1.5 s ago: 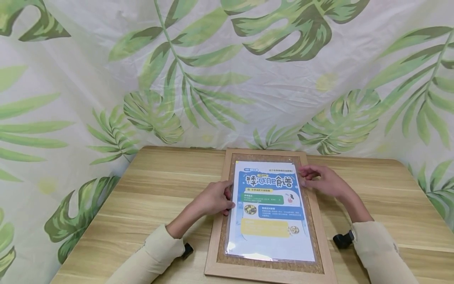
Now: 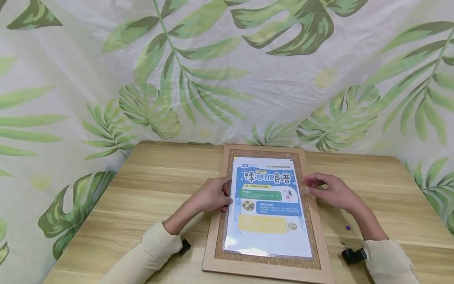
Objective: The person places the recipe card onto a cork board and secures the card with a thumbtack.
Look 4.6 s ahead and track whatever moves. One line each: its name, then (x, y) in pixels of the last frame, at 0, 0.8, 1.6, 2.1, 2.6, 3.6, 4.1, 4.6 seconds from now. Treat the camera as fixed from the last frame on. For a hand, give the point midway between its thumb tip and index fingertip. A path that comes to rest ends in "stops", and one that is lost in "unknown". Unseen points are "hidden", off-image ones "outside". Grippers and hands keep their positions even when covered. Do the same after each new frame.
purple thumbtack: (348, 228) (348, 228) (348, 228) (348, 228) (348, 228) (348, 228) (347, 229) (330, 225)
right hand: (295, 184) (304, 196) (316, 209) (326, 218) (332, 223) (334, 225) (333, 224) (316, 219)

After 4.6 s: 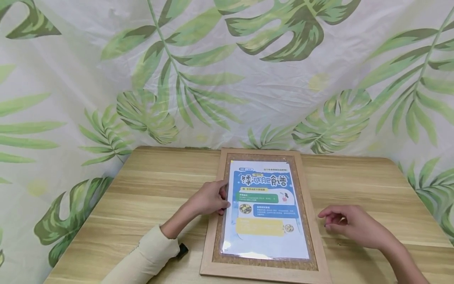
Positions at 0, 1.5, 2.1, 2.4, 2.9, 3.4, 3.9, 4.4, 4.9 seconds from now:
purple thumbtack: (326, 226) (274, 230) (256, 234) (248, 235) (235, 244) (228, 251) (227, 251) hidden hidden
right hand: (312, 221) (262, 224) (246, 230) (238, 232) (226, 241) (218, 246) stops

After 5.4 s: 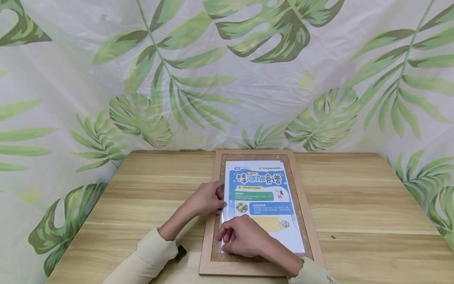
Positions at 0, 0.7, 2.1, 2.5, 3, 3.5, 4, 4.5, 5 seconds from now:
right hand: (214, 243) (224, 243) (244, 243) (255, 243) (268, 242) (280, 243) (292, 238) (311, 232) (320, 233)

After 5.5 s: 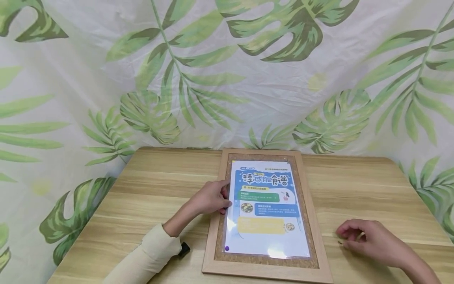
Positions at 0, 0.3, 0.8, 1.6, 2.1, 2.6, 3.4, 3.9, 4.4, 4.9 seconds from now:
brass-colored thumbtack: (340, 242) (340, 242) (337, 243) (329, 241) (316, 242) hidden hidden hidden hidden hidden
right hand: (330, 238) (328, 237) (323, 240) (315, 238) (303, 241) (296, 241) (292, 250) stops

